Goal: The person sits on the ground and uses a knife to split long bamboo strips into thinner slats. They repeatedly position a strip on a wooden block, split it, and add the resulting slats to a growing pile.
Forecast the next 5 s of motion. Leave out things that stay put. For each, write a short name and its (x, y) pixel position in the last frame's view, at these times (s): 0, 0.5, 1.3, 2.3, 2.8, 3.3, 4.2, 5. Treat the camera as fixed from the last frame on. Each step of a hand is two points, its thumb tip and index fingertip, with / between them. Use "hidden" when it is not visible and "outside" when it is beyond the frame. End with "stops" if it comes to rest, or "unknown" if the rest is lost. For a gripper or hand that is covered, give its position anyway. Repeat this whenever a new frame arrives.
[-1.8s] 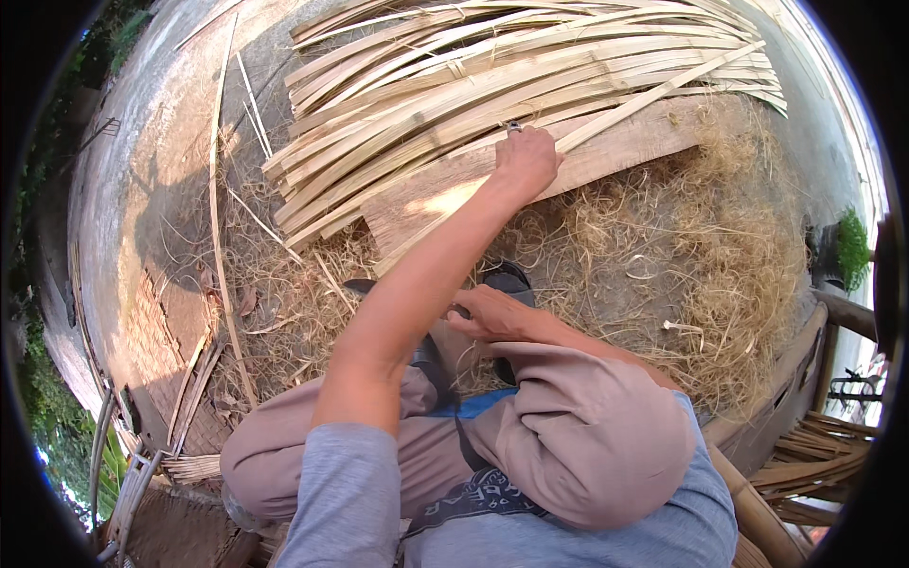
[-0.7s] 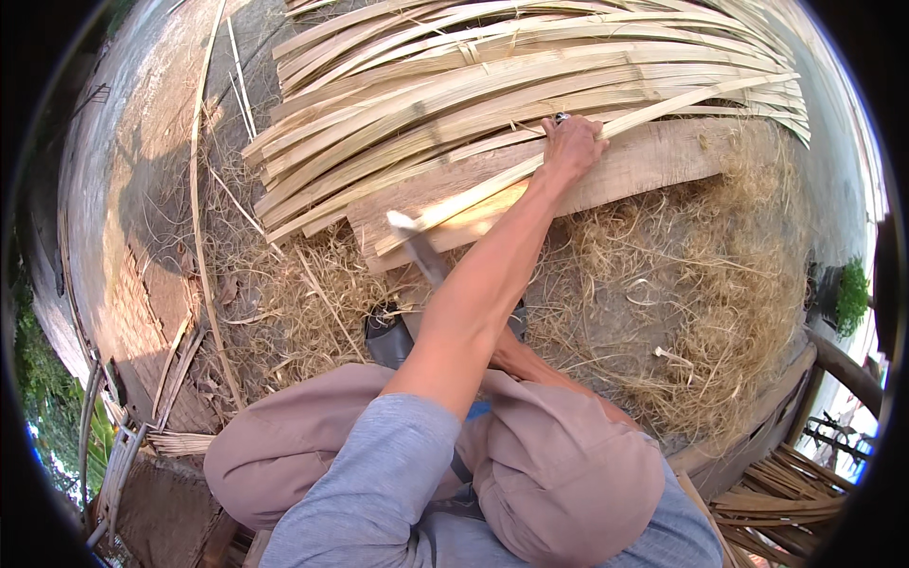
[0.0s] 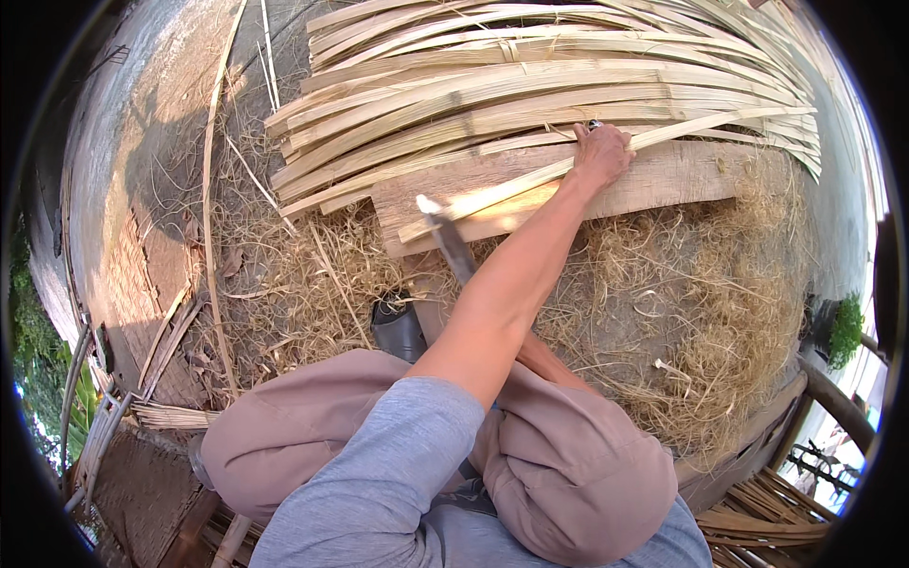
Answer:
large knife with black handle: (459, 256) (560, 195) (492, 234) (444, 271) (550, 182) (458, 261) (651, 200) (623, 213)
long flat bamboo strip: (604, 149) (599, 152) (597, 162) (588, 158) (593, 155) (591, 150) (636, 181) (612, 174)
left hand: (634, 153)/(625, 149) (617, 142)/(614, 148) (623, 149)/(626, 153) (627, 151)/(612, 145) (629, 147)/(619, 140) (630, 147)/(622, 145) (463, 271)/(446, 259) (412, 273)/(399, 285)
right hand: (471, 298)/(476, 277) (529, 252)/(536, 239) (474, 283)/(479, 294) (472, 287)/(478, 271) (515, 269)/(519, 259) (481, 289)/(485, 289) (635, 219)/(644, 239) (620, 235)/(624, 261)

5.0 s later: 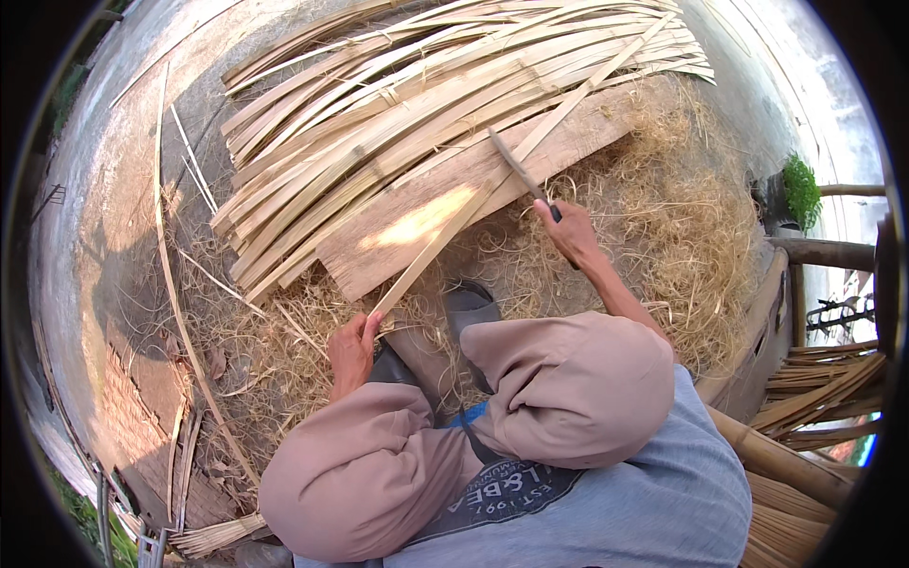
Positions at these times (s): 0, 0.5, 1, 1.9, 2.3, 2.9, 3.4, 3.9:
large knife with black handle: (535, 190) (474, 266) (591, 151) (566, 169) (559, 174) (524, 194) (474, 218) (485, 226)
long flat bamboo strip: (511, 162) (503, 168) (488, 186) (520, 158) (517, 164) (517, 164) (505, 164) (478, 197)
left hand: (375, 315)/(369, 330) (380, 315)/(368, 329) (317, 385)/(315, 394) (390, 311)/(384, 297) (386, 313)/(382, 299) (382, 319)/(375, 302) (374, 317)/(369, 337) (340, 367)/(338, 389)
right hand: (540, 209)/(555, 231) (510, 248)/(536, 253) (581, 172)/(594, 196) (554, 191)/(563, 214) (553, 199)/(568, 221) (534, 209)/(550, 230) (490, 231)/(513, 246) (517, 225)/(541, 239)

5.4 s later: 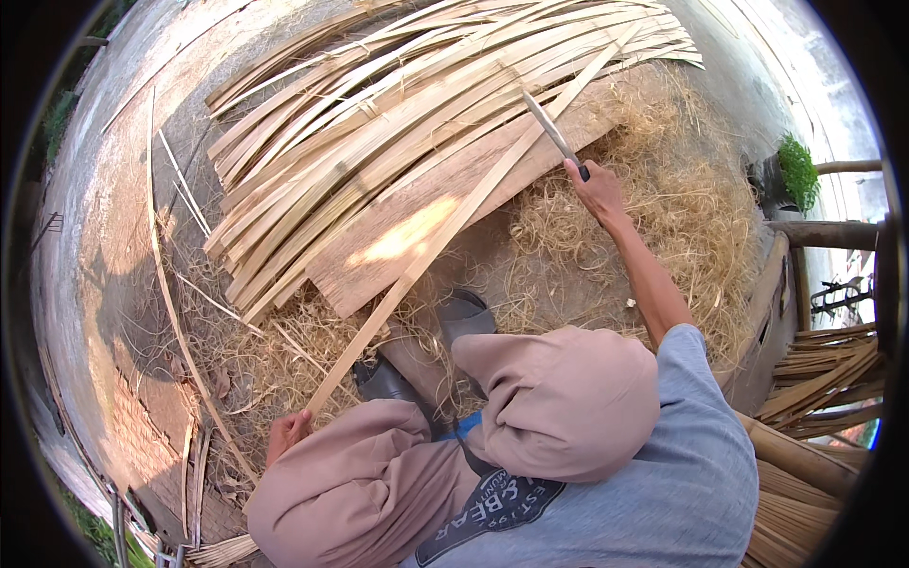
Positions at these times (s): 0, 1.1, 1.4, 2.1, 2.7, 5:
large knife with black handle: (565, 148) (456, 271) (602, 139) (483, 221) (568, 280) (723, 392)
long flat bamboo strip: (443, 236) (433, 242) (424, 251) (428, 248) (409, 233) (433, 235)
left hand: (309, 408)/(311, 426) (352, 348)/(349, 332) (313, 395)/(305, 378) (344, 361)/(332, 373) (308, 366)/(300, 362) (350, 346)/(342, 328)
right hand: (566, 164)/(584, 184) (488, 260)/(515, 257) (589, 150)/(597, 182) (509, 218)/(536, 229) (588, 270)/(595, 306) (699, 385)/(718, 398)

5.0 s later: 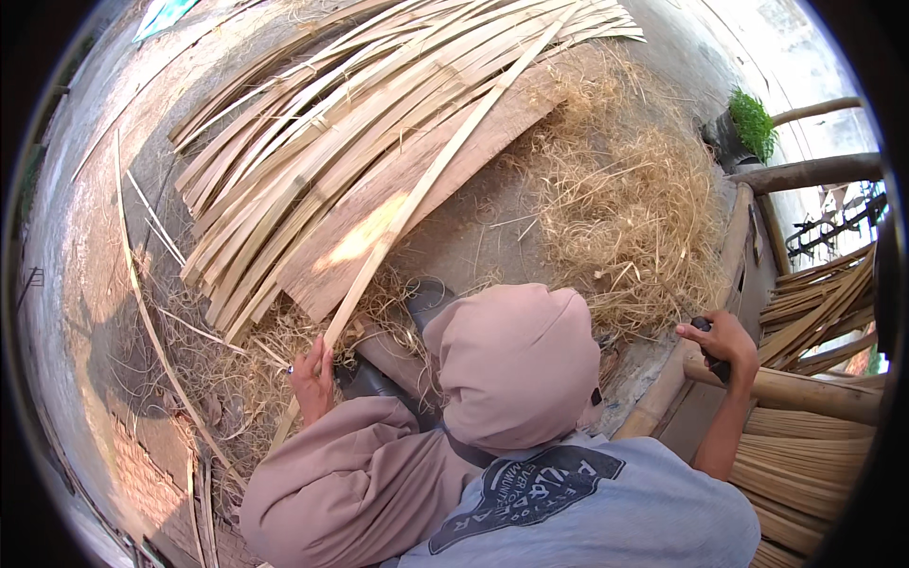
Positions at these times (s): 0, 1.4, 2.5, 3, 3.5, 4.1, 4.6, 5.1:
large knife with black handle: (704, 334) (441, 195) (432, 207) (478, 152) (419, 232) (433, 222) (433, 194) (409, 242)
long flat bamboo strip: (389, 236) (385, 241) (376, 270) (374, 276) (372, 270) (369, 287) (360, 277) (356, 303)
left hand: (327, 355)/(317, 339) (318, 361)/(313, 342) (318, 420)/(314, 424) (355, 356)/(336, 331) (350, 328)/(347, 318) (344, 356)/(334, 368) (343, 326)/(332, 338) (328, 382)/(317, 395)
right hand: (677, 331)/(702, 341) (450, 221)/(480, 227) (444, 226)/(475, 223) (478, 163)/(497, 182) (431, 257)/(458, 254) (442, 239)/(468, 242) (441, 220)/(473, 219) (430, 233)/(459, 232)

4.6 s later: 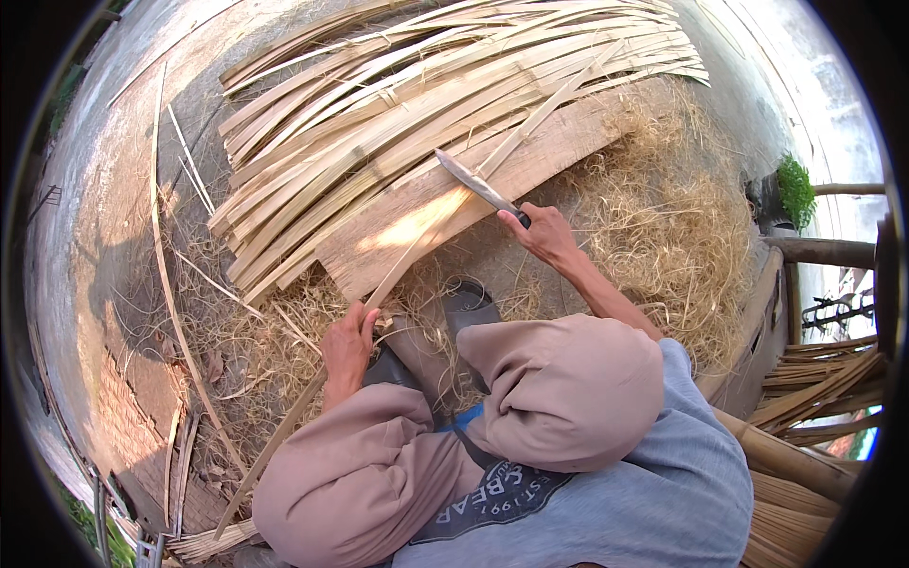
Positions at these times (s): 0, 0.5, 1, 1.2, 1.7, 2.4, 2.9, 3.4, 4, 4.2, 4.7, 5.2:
large knife with black handle: (494, 197) (458, 239) (495, 206) (617, 140) (505, 193) (580, 155) (583, 145) (445, 247) (447, 259) (463, 251) (449, 250) (522, 172)
long flat bamboo strip: (403, 264) (391, 289) (380, 309) (378, 319) (410, 276) (399, 284) (387, 292) (393, 289) (401, 294) (405, 292) (395, 290) (388, 305)
left hand: (376, 310)/(361, 320) (347, 364)/(332, 374) (320, 405)/(311, 414) (302, 421)/(297, 421) (378, 328)/(371, 306) (347, 351)/(349, 336) (317, 381)/(312, 360) (373, 320)/(366, 339) (398, 301)/(391, 332) (408, 295)/(403, 326) (398, 292)/(393, 324) (372, 333)/(371, 356)
right hand: (498, 226)/(527, 231) (482, 236)/(509, 239) (515, 206)/(539, 217) (610, 150)/(614, 178) (508, 212)/(521, 235) (564, 179)/(576, 205) (585, 156)/(602, 180) (457, 268)/(484, 275) (461, 279)/(484, 282) (473, 271)/(500, 263) (466, 271)/(491, 269) (525, 187)/(547, 211)

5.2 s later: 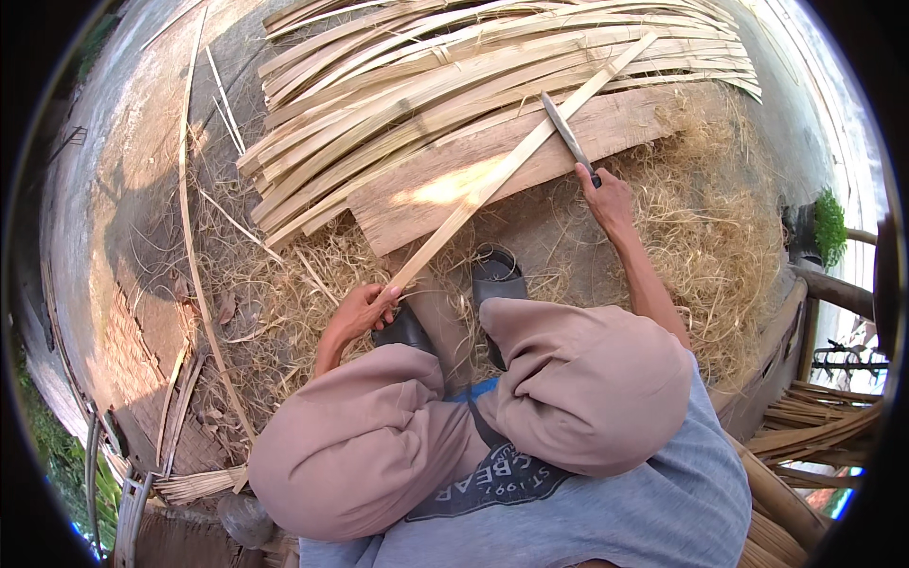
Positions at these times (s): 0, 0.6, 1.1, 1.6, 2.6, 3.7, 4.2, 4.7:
large knife with black handle: (577, 151) (508, 209) (572, 164) (530, 191) (582, 161) (625, 171) (504, 216) (546, 179)
long flat bamboo strip: (419, 261) (426, 251) (426, 254) (405, 269) (385, 279) (421, 254) (425, 249) (401, 267)
left hand: (398, 288)/(392, 311) (414, 264)/(408, 292) (399, 282)/(394, 308) (350, 326)/(350, 350) (325, 339)/(320, 361) (391, 279)/(391, 292) (401, 268)/(395, 279) (377, 290)/(369, 304)
right hand: (579, 166)/(595, 195) (522, 222)/(546, 237) (568, 178)/(578, 205) (538, 209)/(562, 228) (574, 180)/(591, 208) (623, 174)/(596, 197) (515, 238)/(545, 239) (553, 199)/(585, 213)

